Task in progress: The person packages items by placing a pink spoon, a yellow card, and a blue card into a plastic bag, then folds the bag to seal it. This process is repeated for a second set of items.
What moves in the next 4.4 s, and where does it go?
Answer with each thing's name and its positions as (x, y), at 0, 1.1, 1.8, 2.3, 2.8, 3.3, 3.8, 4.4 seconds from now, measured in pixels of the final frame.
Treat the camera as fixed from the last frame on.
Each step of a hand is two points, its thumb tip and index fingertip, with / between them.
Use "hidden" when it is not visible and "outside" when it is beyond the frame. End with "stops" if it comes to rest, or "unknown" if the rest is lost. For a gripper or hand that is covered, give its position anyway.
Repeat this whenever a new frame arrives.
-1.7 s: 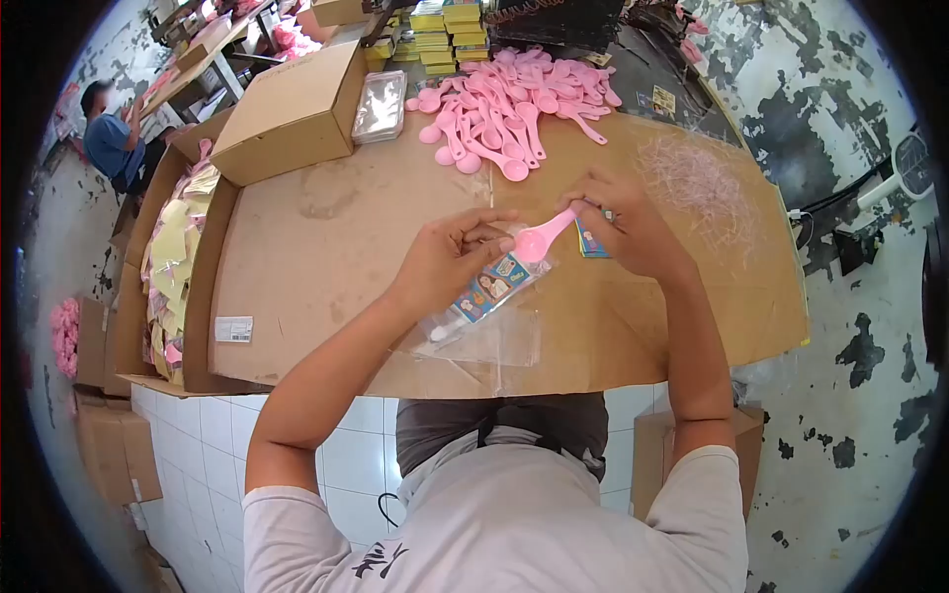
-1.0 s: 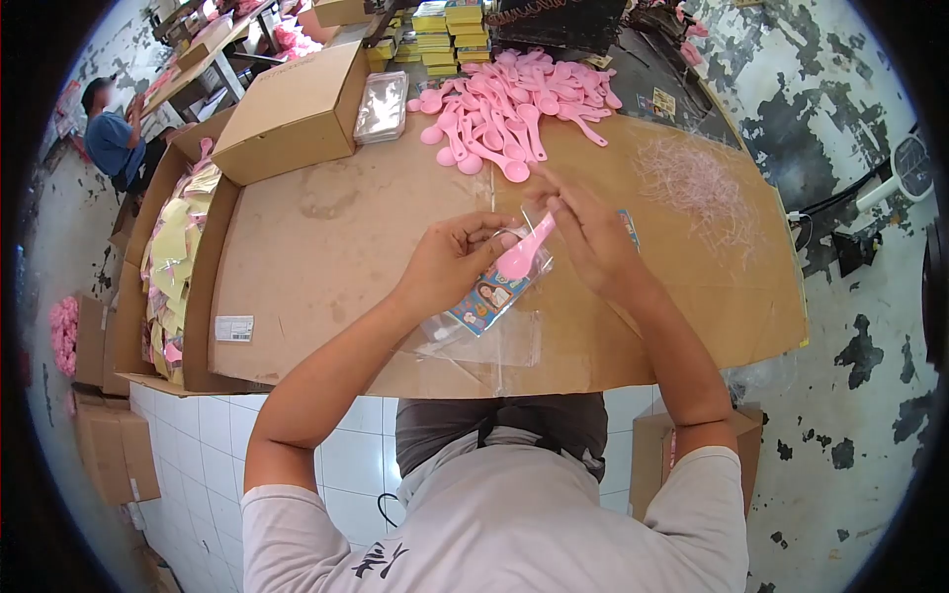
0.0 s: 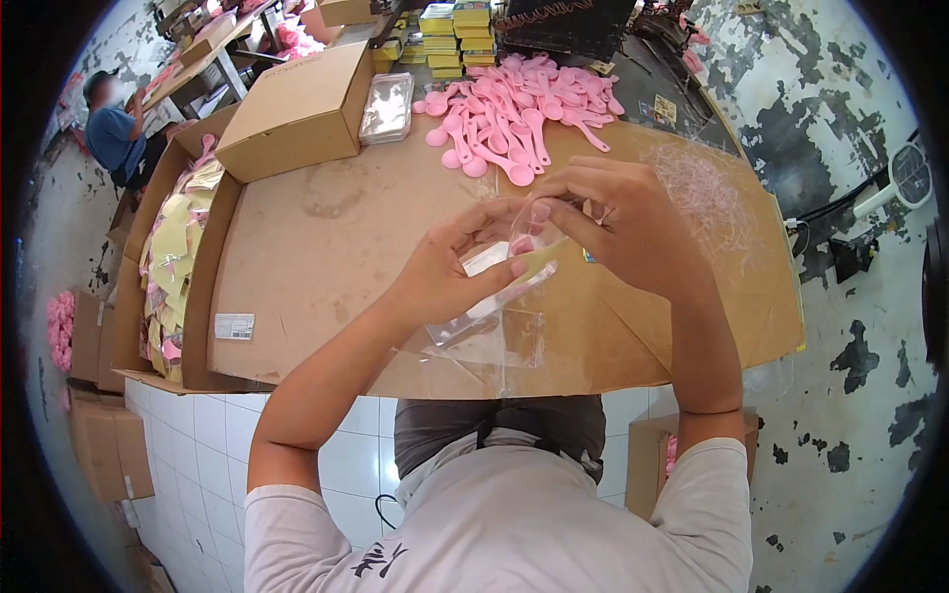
pink plastic spoon: (519, 286) hidden (494, 281) (504, 278) (518, 265) (525, 263) (534, 268) (532, 274)
blue picture card with yellow back: (509, 276) (493, 282) (493, 278) (505, 275) (520, 266) (527, 266) (532, 267) (532, 274)
clear plastic bag: (510, 264) (495, 264) (495, 260) (507, 257) (520, 259) (527, 263) (532, 266) (532, 274)
left hand: (514, 257)/(529, 208) (494, 227)/(488, 191) (498, 224)/(499, 194) (498, 215)/(509, 214) (512, 225)/(519, 218) (509, 227)/(519, 225) (505, 232)/(523, 228) (511, 242)/(522, 230)
right hand: (550, 211)/(548, 196) (506, 194)/(501, 180) (721, 192)/(715, 170) (553, 234)/(553, 211) (540, 233)/(531, 218) (549, 233)/(541, 225) (558, 234)/(547, 232) (555, 235)/(546, 231)

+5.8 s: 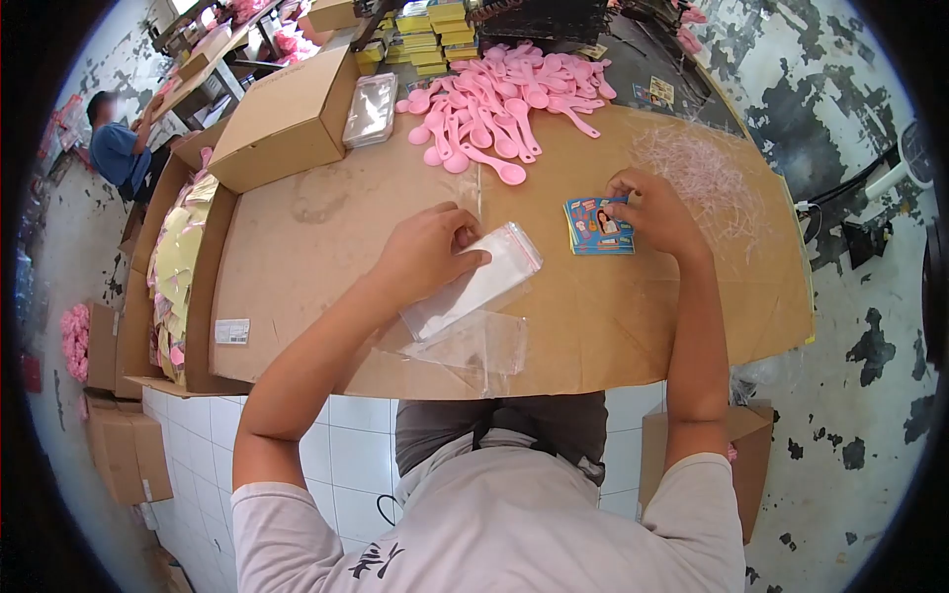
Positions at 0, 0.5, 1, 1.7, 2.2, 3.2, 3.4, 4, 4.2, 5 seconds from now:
pink plastic spoon: (494, 163) (494, 163) (494, 163) (494, 163) (494, 163) (535, 182) (546, 175) (493, 253) (486, 277) (488, 285)
blue picture card with yellow back: (599, 222) (511, 275) (543, 201) (539, 202) (510, 229) (469, 263) (476, 269) (478, 271) (481, 275) (490, 273)
clear plastic bag: (472, 280) (449, 259) (461, 265) (460, 270) (470, 279) (466, 262) (472, 267) (481, 259) (486, 262) (486, 253)
left hand: (479, 254)/(469, 236) (461, 224)/(460, 217) (482, 228)/(473, 194) (478, 230)/(475, 201) (492, 252)/(497, 215) (483, 240)/(482, 201) (490, 245)/(491, 211) (487, 237)/(496, 213) (490, 245)/(505, 223) (486, 248)/(492, 194)
right hand: (612, 210)/(614, 195) (531, 259)/(526, 249) (557, 198)/(553, 178) (554, 197)/(555, 178) (523, 210)/(528, 191) (530, 178)/(526, 140) (542, 165)/(545, 124) (532, 184)/(510, 166) (517, 223)/(494, 196) (516, 218)/(516, 202)

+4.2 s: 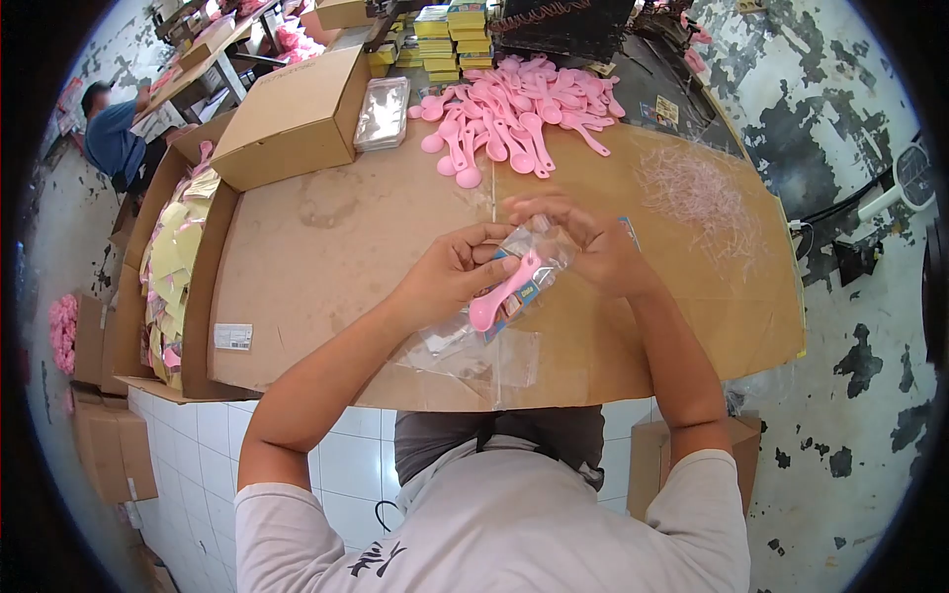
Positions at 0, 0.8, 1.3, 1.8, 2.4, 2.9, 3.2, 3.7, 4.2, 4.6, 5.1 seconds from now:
pink plastic spoon: (504, 292) (507, 302) (509, 310) (506, 293) (507, 278) (521, 273) (527, 276) (522, 273) (225, 186) hidden hidden
blue picture card with yellow back: (506, 292) (526, 291) (513, 311) (508, 291) (512, 273) (526, 272) (527, 274) (523, 267) (207, 195) hidden hidden
clear plastic bag: (509, 279) (518, 272) (513, 296) (508, 269) (512, 254) (526, 269) (529, 272) (523, 267) (210, 193) hidden hidden
blue picture card with yellow back: (605, 248) (605, 248) (605, 248) (605, 248) (605, 248) (605, 248) (605, 248) (605, 248) (605, 248) (630, 248) (555, 285)
clear plastic bag: hidden hidden hidden hidden hidden hidden hidden hidden (484, 293) (484, 293) (466, 277)
left hand: (513, 262)/(525, 240) (515, 266)/(522, 213) (505, 264)/(511, 223) (494, 240)/(500, 210) (490, 224)/(495, 204) (499, 238)/(507, 227) (496, 243)/(509, 231) (500, 239)/(507, 220) (224, 229)/(242, 204) (478, 275)/(478, 248) (486, 251)/(482, 237)
right hand: (543, 242)/(522, 215) (552, 241)/(552, 225) (522, 236)/(518, 220) (705, 188)/(700, 176) (535, 249)/(523, 226) (550, 236)/(540, 226) (561, 237)/(547, 234) (545, 259)/(532, 226) (614, 229)/(611, 204) (625, 225)/(623, 209) (554, 279)/(544, 269)

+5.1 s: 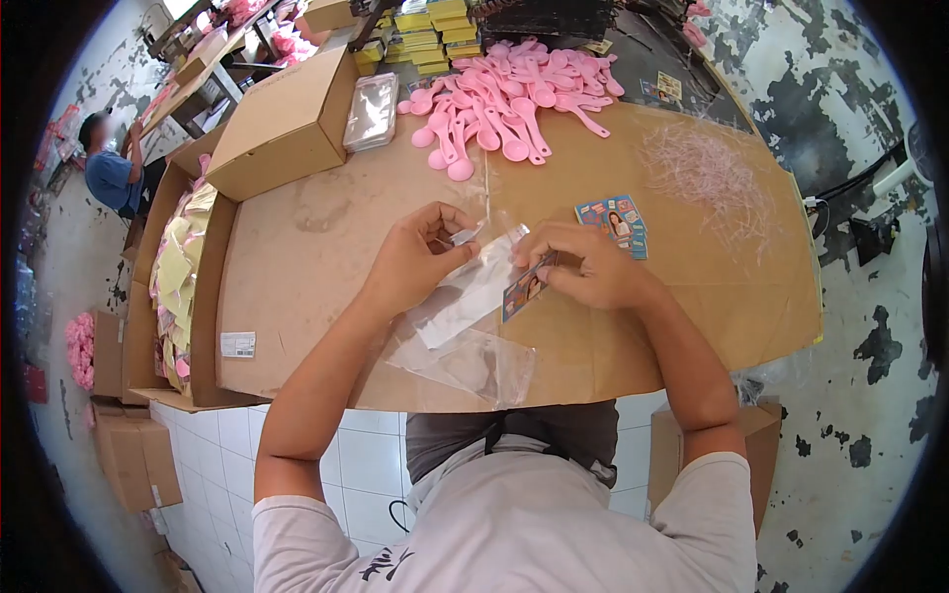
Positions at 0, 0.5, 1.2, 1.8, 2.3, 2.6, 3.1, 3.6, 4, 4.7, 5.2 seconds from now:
pink plastic spoon: (534, 126) (534, 126) (534, 126) (534, 126) (538, 122) (556, 211) (521, 257) (477, 308) (497, 287) (482, 289) (480, 301)
blue picture card with yellow back: (528, 286) (523, 285) (532, 236) (487, 253) (477, 247) (483, 262) (486, 292) (477, 325) (476, 313) (474, 289) (474, 304)
clear plastic bag: (457, 274) (441, 268) (475, 282) (476, 273) (469, 268) (478, 272) (491, 282) (482, 303) (478, 277) (483, 266) (483, 283)
left hand: (477, 246)/(473, 232) (452, 217)/(456, 211) (492, 253)/(496, 229) (487, 246)/(493, 218) (477, 236)/(489, 220) (486, 244)/(496, 228) (502, 267)/(509, 249) (499, 278)/(520, 253) (486, 257)/(501, 213) (477, 245)/(495, 219) (480, 250)/(482, 209)
right hand: (549, 272)/(539, 262) (543, 275)/(531, 263) (551, 222)/(547, 187) (524, 210)/(519, 207) (545, 131)/(543, 121) (569, 207)/(555, 206) (542, 254)/(510, 220) (527, 272)/(501, 254) (524, 221)/(516, 206) (510, 215)/(509, 192) (491, 228)/(486, 203)

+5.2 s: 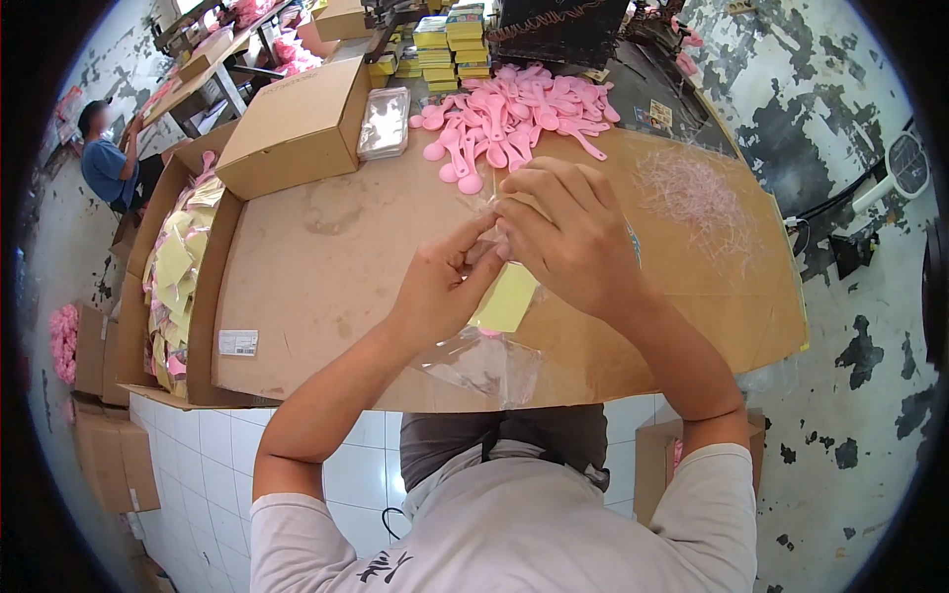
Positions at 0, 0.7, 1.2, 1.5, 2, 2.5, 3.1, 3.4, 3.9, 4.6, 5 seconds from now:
pink plastic spoon: (501, 299) (497, 285) (505, 283) (495, 280) (496, 280) (501, 278) (514, 269) (524, 272) (525, 278) (497, 270) hidden
blue picture card with yellow back: (506, 296) (499, 285) (502, 283) (495, 280) (494, 279) (500, 276) (514, 270) (521, 273) (523, 278) (489, 259) (184, 206)
clear plastic bag: (506, 282) (504, 264) (506, 264) (498, 259) (498, 259) (502, 257) (514, 266) (521, 273) (523, 278) (489, 259) (184, 206)
left hand: (499, 255)/(500, 218) (493, 235)/(499, 210) (495, 233)/(498, 214) (490, 231)/(492, 212) (489, 232)/(490, 213) (487, 222)/(491, 217) (494, 236)/(502, 225) (496, 245)/(509, 231) (499, 246)/(510, 236) (460, 247)/(463, 238) (324, 222)/(336, 194)
right hand: (516, 233)/(515, 209) (693, 165)/(685, 167) (581, 213)/(576, 188) (643, 179)/(632, 177) (598, 209)/(590, 207) (608, 214)/(606, 184) (537, 233)/(526, 224) (550, 242)/(534, 233) (545, 248)/(540, 241) (570, 240)/(561, 210) (621, 224)/(620, 198)

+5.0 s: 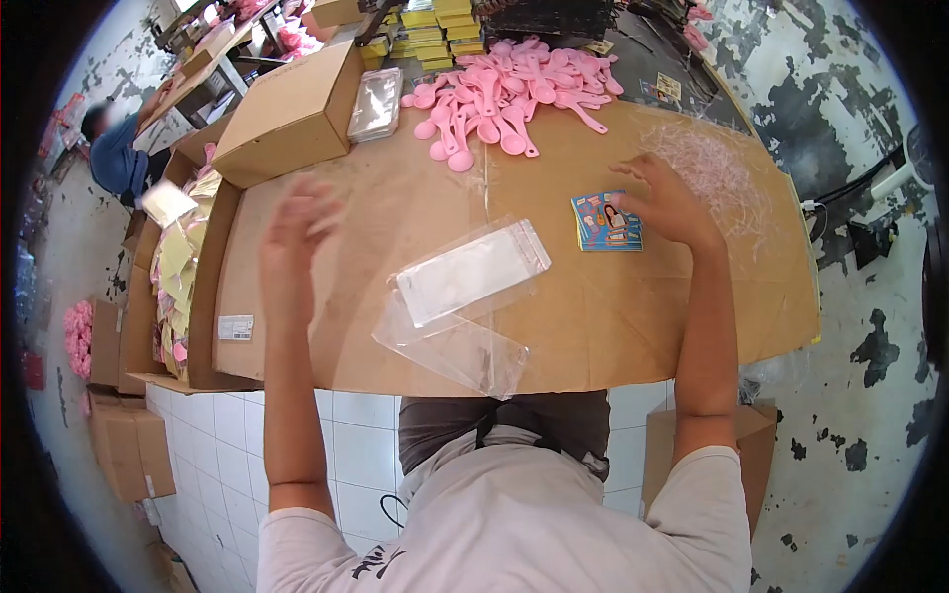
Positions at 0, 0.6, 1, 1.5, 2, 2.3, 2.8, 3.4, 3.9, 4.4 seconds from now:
pink plastic spoon: hidden (503, 129) (503, 129) (503, 129) (503, 129) (510, 132) (549, 174) (518, 244) (534, 225) (483, 279)
blue picture card with yellow back: (607, 221) (600, 205) (535, 189) (506, 235) (446, 265) (434, 276) (442, 266) (469, 286) (447, 285) (438, 294)
clear plastic bag: (472, 273) (455, 256) (462, 261) (480, 277) (465, 268) (461, 265) (465, 258) (489, 279) (480, 276) (478, 277)
left hand: (299, 207)/(314, 179) (475, 235)/(470, 226) (485, 233)/(478, 193) (499, 255)/(498, 204) (480, 223)/(478, 196) (479, 228)/(481, 202) (479, 225)/(482, 201) (501, 253)/(510, 237) (496, 246)/(505, 226) (496, 249)/(510, 224)
right hand: (619, 200)/(619, 173) (617, 199)/(619, 188) (566, 194)/(561, 184) (524, 227)/(519, 197) (519, 155)/(526, 156) (518, 146)/(534, 136) (564, 170)/(557, 164) (526, 208)/(508, 192) (557, 184)/(544, 194) (560, 191)/(492, 178)

